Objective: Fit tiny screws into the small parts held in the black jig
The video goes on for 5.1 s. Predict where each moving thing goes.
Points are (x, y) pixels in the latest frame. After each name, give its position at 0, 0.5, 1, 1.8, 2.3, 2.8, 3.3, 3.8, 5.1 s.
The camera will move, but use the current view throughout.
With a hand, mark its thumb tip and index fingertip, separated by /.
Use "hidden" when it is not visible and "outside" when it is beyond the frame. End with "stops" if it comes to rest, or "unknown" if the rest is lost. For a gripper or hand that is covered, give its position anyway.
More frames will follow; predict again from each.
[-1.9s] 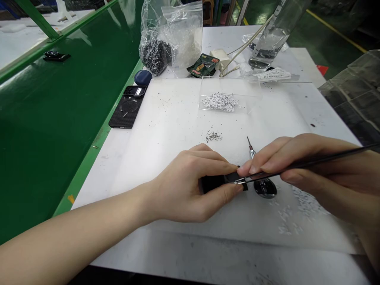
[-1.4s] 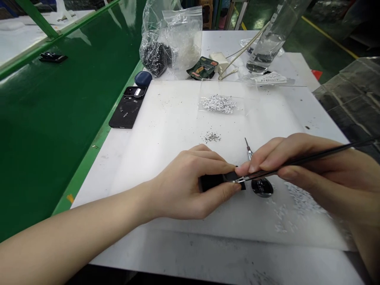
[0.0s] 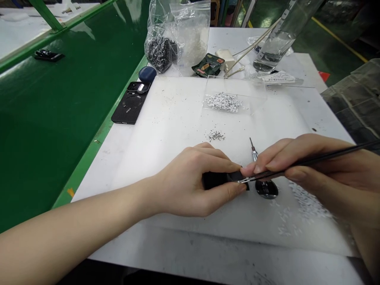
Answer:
black tweezers: (312, 161) (314, 159) (321, 165) (305, 142) (280, 146) (276, 146) (295, 147) (325, 160) (313, 166)
left hand: (249, 190)/(251, 188) (250, 189)/(238, 197) (249, 190)/(232, 198) (248, 190)/(252, 185) (247, 189)/(249, 184) (249, 191)/(249, 189) (248, 192)/(249, 188) (248, 192)/(249, 188) (249, 192)/(243, 196)
right hand: (281, 179)/(274, 171) (281, 176)/(275, 171) (284, 183)/(278, 178) (251, 141)/(253, 134) (239, 147)/(235, 137) (239, 146)/(233, 136) (247, 146)/(241, 139) (294, 160)/(287, 164) (278, 179)/(274, 178)

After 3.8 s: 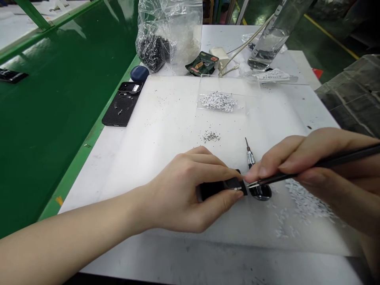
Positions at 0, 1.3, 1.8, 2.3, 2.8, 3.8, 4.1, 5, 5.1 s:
black tweezers: (322, 165) (309, 170) (309, 169) (310, 170) (310, 195) (312, 172) (310, 175) stops
left hand: (244, 198)/(245, 193) (245, 198)/(239, 202) (244, 196)/(234, 202) (244, 198)/(236, 198) (245, 200)/(237, 200) (246, 197)/(235, 203) (245, 198)/(232, 206) (245, 198)/(240, 202) (247, 199)/(244, 199)
right hand: (289, 164)/(282, 169) (274, 184)/(269, 184) (275, 182)/(273, 184) (277, 185)/(276, 183) (285, 209)/(279, 198) (273, 190)/(275, 181) (278, 192)/(279, 184) (271, 194)/(272, 185) (270, 192)/(273, 186)

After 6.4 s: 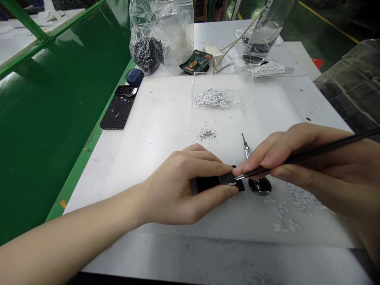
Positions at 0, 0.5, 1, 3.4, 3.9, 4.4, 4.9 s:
black tweezers: (310, 153) (310, 152) (326, 125) hidden hidden (316, 155) (296, 155)
left hand: (240, 194)/(236, 188) (240, 192)/(237, 191) (237, 192)/(247, 181) (235, 191)/(247, 180) (235, 192)/(246, 180) (238, 192)/(244, 184) (240, 193)/(242, 185)
right hand: (267, 176)/(266, 169) (268, 173)/(268, 167) (273, 154)/(259, 154) unknown

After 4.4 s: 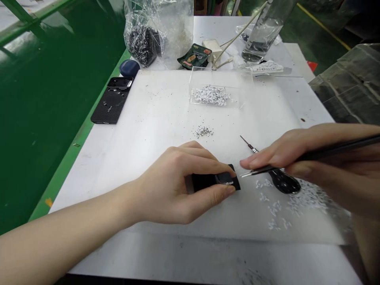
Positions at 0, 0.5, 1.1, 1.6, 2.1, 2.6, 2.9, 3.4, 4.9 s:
black tweezers: (315, 155) (295, 155) (292, 157) (294, 157) (295, 154) (301, 156) (300, 155) (298, 155) (251, 171)
left hand: (235, 192)/(240, 184) (236, 192)/(238, 185) (237, 194)/(239, 185) (236, 193)/(239, 185) (237, 192)/(240, 183) (238, 193)/(235, 187) (237, 192)/(237, 182) (236, 193)/(239, 181) (238, 201)/(248, 190)
right hand: (274, 170)/(270, 163) (260, 174)/(256, 171) (255, 174)/(252, 169) (260, 178)/(259, 171) (261, 174)/(261, 171) (262, 175)/(261, 173) (260, 174)/(259, 172) (260, 173)/(258, 170) (253, 155)/(243, 131)

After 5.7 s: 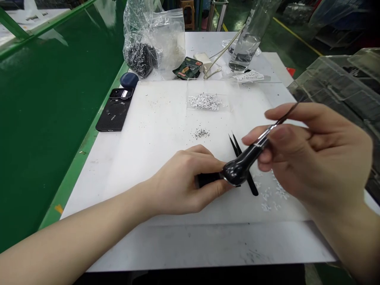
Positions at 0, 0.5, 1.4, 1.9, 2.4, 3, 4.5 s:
awl with black bulb handle: (252, 154) (248, 153) (258, 156) (292, 124) (263, 141) stops
left hand: (234, 185)/(235, 189) (234, 184)/(239, 186) (233, 186)/(241, 186) (231, 185)/(240, 170) (230, 176)/(257, 185) (213, 69)/(211, 65) (229, 173)/(228, 170)
right hand: (273, 123)/(276, 111) (268, 122)/(268, 116) (259, 127)/(258, 127) (292, 97)/(285, 102) (264, 123)/(259, 116) (277, 155)/(272, 156) (362, 228)/(345, 220)

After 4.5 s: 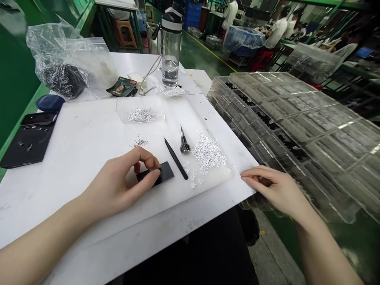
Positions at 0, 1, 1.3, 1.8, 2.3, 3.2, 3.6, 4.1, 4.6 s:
left hand: (155, 172)/(153, 170) (158, 170)/(157, 169) (159, 170)/(157, 171) (160, 170)/(157, 170) (159, 169)/(157, 169) (161, 171)/(158, 169) (161, 171)/(158, 170) (162, 176)/(160, 171) (162, 177)/(160, 172)
right hand: (245, 180)/(241, 178) (217, 145)/(217, 140) (216, 145)/(218, 142) (219, 143)/(222, 140) (225, 138)/(226, 138) (227, 144)/(223, 141) (221, 145)/(223, 144) (214, 140)/(214, 138) (193, 180)/(198, 133)

